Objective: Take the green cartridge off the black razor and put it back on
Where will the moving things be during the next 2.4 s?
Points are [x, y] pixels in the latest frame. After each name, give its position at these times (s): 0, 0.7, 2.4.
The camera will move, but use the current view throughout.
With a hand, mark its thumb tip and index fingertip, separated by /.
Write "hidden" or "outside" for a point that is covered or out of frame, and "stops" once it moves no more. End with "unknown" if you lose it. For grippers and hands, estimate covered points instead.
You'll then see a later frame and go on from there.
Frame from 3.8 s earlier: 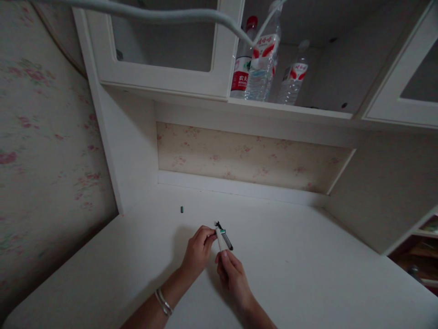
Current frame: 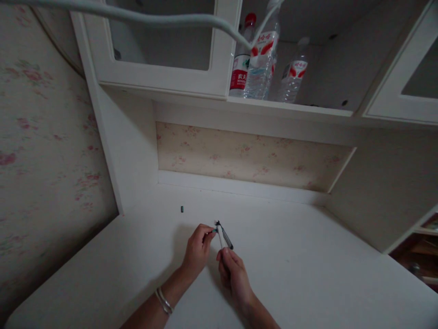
white toothbrush: [223, 245] [221, 245] [259, 232]
right hand: [226, 247]/[219, 259] [224, 248]/[218, 261] [260, 238]/[259, 233]

